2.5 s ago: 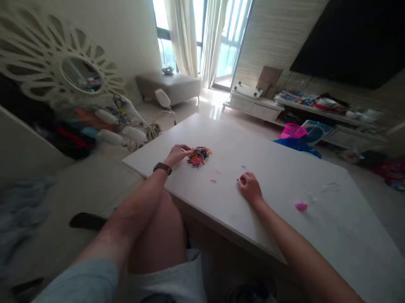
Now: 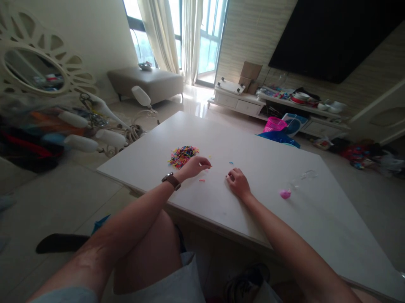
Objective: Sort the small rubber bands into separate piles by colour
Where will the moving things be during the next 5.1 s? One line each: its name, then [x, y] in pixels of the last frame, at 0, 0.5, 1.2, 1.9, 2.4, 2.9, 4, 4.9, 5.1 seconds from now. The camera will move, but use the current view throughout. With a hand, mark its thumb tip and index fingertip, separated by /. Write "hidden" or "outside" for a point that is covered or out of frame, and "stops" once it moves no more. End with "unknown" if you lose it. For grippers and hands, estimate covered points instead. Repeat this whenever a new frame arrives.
yellow rubber band: hidden [221, 175] [219, 174] [220, 179] [222, 170] [209, 157] stops
left hand: [210, 167]/[210, 168] [219, 175]/[219, 176] [217, 174]/[218, 172] [202, 181]/[205, 180] [201, 168]/[202, 167] [181, 155]/[183, 155] [187, 151]/[187, 152] [186, 152]/[184, 152] [182, 154]/[182, 153]
right hand: [228, 176]/[228, 179] [223, 175]/[221, 176] [222, 178]/[220, 180] [223, 178]/[221, 181] [222, 169]/[222, 171] [212, 157]/[213, 159] [222, 165]/[220, 165] [220, 166]/[217, 166] [219, 165]/[217, 166]

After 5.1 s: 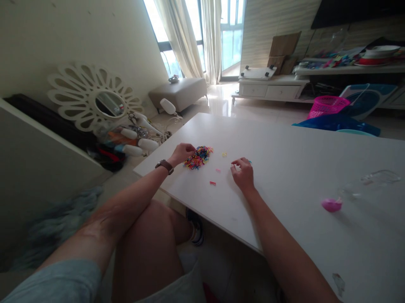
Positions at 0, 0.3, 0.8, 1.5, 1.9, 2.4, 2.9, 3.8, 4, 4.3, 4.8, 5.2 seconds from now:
blue rubber band: hidden hidden [232, 159] [249, 161] stops
left hand: [195, 154]/[196, 153] [209, 158]/[208, 156] [225, 164]/[224, 161] [221, 153]/[221, 152] [221, 157]/[226, 152] [202, 145]/[206, 141] [200, 155]/[199, 155] [200, 153]/[199, 152] [200, 155]/[200, 153] [201, 159]/[201, 158] stops
right hand: [233, 165]/[231, 166] [224, 166]/[223, 165] [236, 163]/[233, 163] [250, 160]/[251, 162] stops

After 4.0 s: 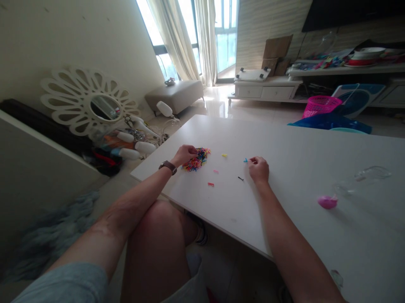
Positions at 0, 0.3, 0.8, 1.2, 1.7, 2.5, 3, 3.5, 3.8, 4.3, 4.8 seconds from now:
blue rubber band: hidden hidden hidden hidden hidden hidden hidden hidden [219, 154] [228, 162] [247, 161]
pink rubber band: hidden hidden hidden hidden hidden hidden hidden hidden [218, 156] [225, 162] [214, 164]
left hand: [198, 156]/[198, 154] [199, 160]/[199, 159] [199, 161]/[199, 160] [199, 161]/[200, 160] [198, 162]/[201, 162] [200, 158]/[201, 157] [201, 158]/[201, 157] [204, 157]/[204, 156] [219, 158]/[219, 155] [229, 165]/[230, 159] [214, 165]/[214, 164]
right hand: [250, 160]/[249, 162] [250, 160]/[249, 163] [250, 161]/[249, 163] [249, 160]/[249, 163] [249, 161]/[248, 163] [249, 161]/[248, 163] [249, 161]/[248, 163] [249, 160]/[248, 162] [239, 159]/[238, 161] [231, 164]/[229, 163] [248, 160]/[248, 160]

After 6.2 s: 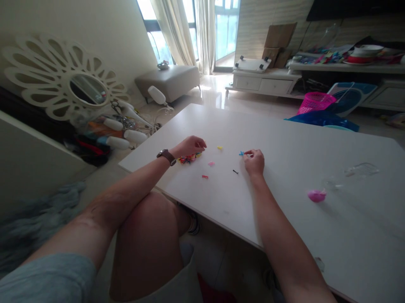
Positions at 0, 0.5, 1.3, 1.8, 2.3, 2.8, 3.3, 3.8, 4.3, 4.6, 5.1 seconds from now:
black rubber band: hidden hidden hidden [226, 158] [233, 162] [234, 170] [239, 168] stops
yellow rubber band: hidden hidden hidden hidden hidden hidden hidden hidden hidden [209, 152] [231, 157]
left hand: [204, 152]/[205, 151] [195, 160]/[194, 157] [198, 152]/[197, 153] [224, 158]/[225, 160] [223, 158]/[224, 159] [193, 149]/[194, 150] [192, 145]/[193, 146] [196, 156]/[198, 155] [197, 156]/[197, 157] [207, 152]/[208, 155] [230, 160]/[231, 162]
right hand: [245, 155]/[244, 155] [245, 155]/[244, 155] [246, 154]/[244, 154] [226, 159]/[227, 157] [235, 163]/[235, 161] [238, 172]/[236, 169] [243, 169]/[240, 167] [246, 161]/[245, 161] [246, 161]/[245, 161] [244, 160]/[242, 160] [234, 163]/[232, 164]

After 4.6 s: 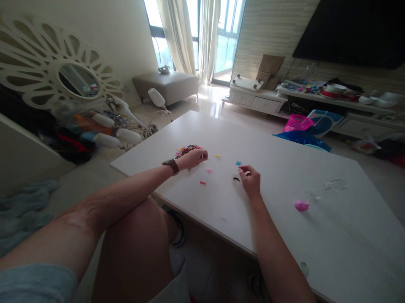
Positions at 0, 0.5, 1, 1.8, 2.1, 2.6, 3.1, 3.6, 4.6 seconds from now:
blue rubber band: hidden [229, 169] [242, 167] stops
yellow rubber band: [208, 159] [228, 166] [219, 159] stops
left hand: [206, 160]/[206, 162] [228, 168]/[228, 171] [219, 159]/[219, 161] [215, 157]/[216, 154] [214, 160]/[217, 157] [214, 162]/[218, 157] [197, 147]/[199, 146] [195, 157]/[195, 155] [197, 152]/[195, 150]
right hand: [240, 169]/[238, 170] [231, 172]/[229, 172] [244, 166]/[243, 167] stops

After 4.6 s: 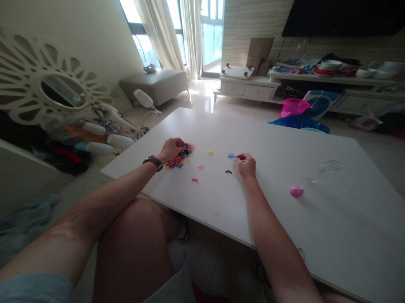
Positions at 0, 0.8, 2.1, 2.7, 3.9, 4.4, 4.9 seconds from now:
black rubber band: hidden hidden [196, 150] [204, 161] [227, 164] [227, 168] hidden
left hand: [187, 149]/[185, 147] [186, 151]/[185, 149] [194, 153]/[194, 152] [202, 163]/[202, 162] [214, 161]/[214, 160] stops
right hand: [238, 159]/[236, 158] [237, 159]/[236, 158] [237, 159]/[235, 158] [236, 158]/[235, 158] [231, 164]/[229, 164] [227, 165]/[227, 166] [218, 167]/[215, 164]

